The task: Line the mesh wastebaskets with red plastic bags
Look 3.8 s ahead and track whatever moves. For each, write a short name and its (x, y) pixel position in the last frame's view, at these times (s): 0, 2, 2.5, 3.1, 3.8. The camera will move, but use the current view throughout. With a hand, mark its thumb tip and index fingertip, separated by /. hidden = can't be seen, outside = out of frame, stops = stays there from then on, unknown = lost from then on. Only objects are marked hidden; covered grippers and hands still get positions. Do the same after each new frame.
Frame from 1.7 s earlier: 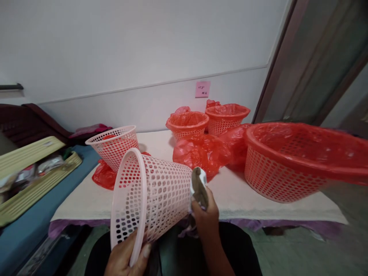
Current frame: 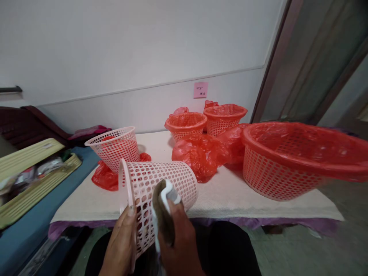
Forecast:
pale pink mesh wastebasket: (152, 192) hidden (151, 194) (148, 190) (157, 182)
brown and white striped cloth: (164, 211) (169, 212) (182, 197) (175, 207) (150, 225)
right hand: (165, 227)/(165, 200) (159, 237)/(170, 205) (170, 220)/(178, 192) (169, 217)/(176, 198) (144, 240)/(147, 220)

